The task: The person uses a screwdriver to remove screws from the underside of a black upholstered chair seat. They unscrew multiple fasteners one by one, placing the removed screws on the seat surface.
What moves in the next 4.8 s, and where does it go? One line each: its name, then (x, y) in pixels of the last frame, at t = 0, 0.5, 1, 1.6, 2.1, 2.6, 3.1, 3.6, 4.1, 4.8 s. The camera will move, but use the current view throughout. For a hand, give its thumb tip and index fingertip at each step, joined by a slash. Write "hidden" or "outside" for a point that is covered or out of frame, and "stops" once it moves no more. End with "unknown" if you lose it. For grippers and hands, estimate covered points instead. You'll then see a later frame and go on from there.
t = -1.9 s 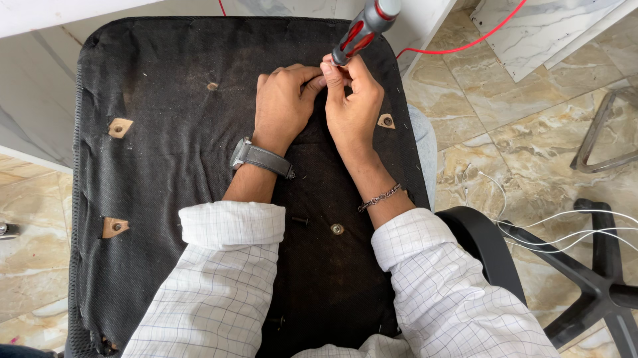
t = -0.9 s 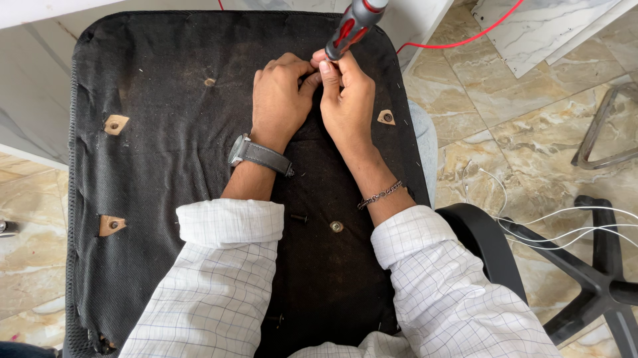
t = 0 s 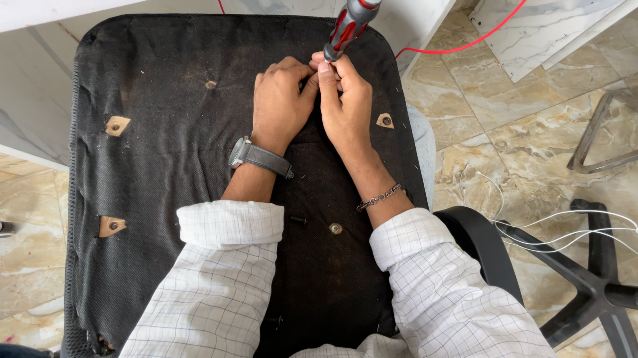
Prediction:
red and gray screwdriver: (341, 38) (338, 41) (339, 48) (334, 49) (335, 56) (332, 53) (333, 54) (335, 57) (331, 61) (346, 53)
right hand: (321, 63)/(314, 59) (314, 67)/(315, 60) (314, 67)/(314, 59) (312, 69)/(315, 66) (313, 71)/(314, 66) (316, 73)/(315, 68) (314, 73)/(316, 68) (310, 72)/(326, 72) (308, 74)/(319, 71) (322, 68)/(319, 57)

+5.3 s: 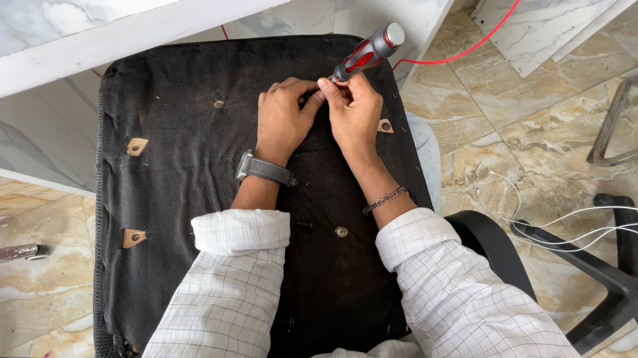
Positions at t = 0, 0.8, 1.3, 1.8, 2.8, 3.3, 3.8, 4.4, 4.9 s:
red and gray screwdriver: (353, 64) (343, 67) (333, 68) (325, 55) (335, 46) (322, 35) (324, 36) (323, 38) (316, 39)
left hand: (324, 93)/(318, 89) (319, 93)/(315, 90) (318, 93)/(316, 87) (320, 92)/(315, 95) (314, 90)/(310, 86) stops
right hand: (320, 79)/(329, 82) (317, 84)/(322, 81) (312, 86)/(318, 82) (317, 81)/(318, 85) (316, 68)/(316, 76) (313, 63)/(317, 68) (313, 68)/(310, 65) stops

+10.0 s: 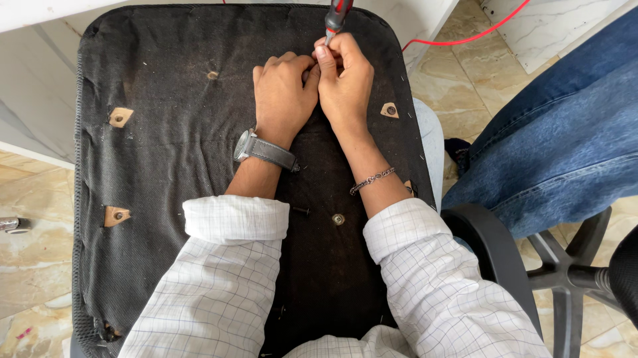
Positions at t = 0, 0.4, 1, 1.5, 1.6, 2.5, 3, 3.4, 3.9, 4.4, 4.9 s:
red and gray screwdriver: (335, 18) (324, 19) (325, 19) (331, 23) (332, 25) (304, 21) (315, 19) (327, 17) (333, 13) (332, 19) (339, 21)
right hand: (317, 44)/(320, 49) (313, 47)/(313, 46) (311, 48)/(319, 52) (314, 46)/(320, 51) (312, 48)/(322, 57) (309, 53)/(311, 34) (311, 50)/(309, 43) (314, 48)/(312, 40) (318, 47)/(315, 36) stops

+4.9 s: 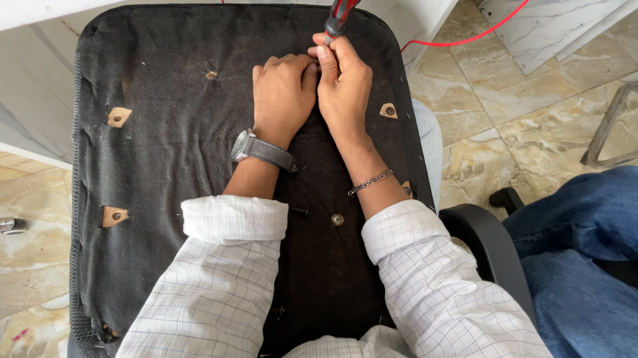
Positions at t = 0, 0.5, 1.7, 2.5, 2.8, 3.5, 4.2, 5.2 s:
red and gray screwdriver: (336, 22) (327, 21) (338, 17) (338, 19) (338, 20) (331, 22) (333, 18) (323, 23)

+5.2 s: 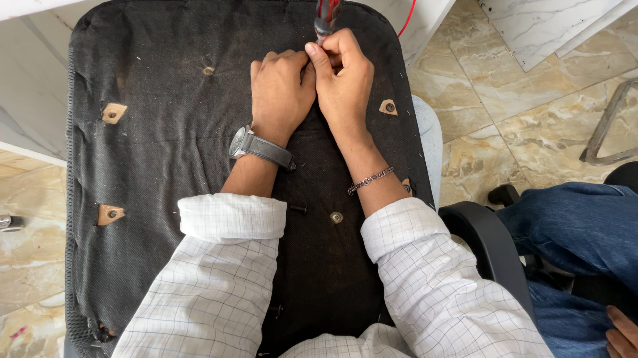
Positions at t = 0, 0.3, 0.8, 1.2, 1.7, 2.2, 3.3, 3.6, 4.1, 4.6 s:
right hand: (309, 45)/(317, 48) (311, 43)/(308, 35) (311, 44)/(309, 40) (315, 43)/(311, 41) (314, 43)/(309, 35) (312, 44)/(310, 37) (315, 41)/(315, 40) (314, 44)/(317, 48) (312, 48)/(315, 49) (311, 48)/(318, 53)

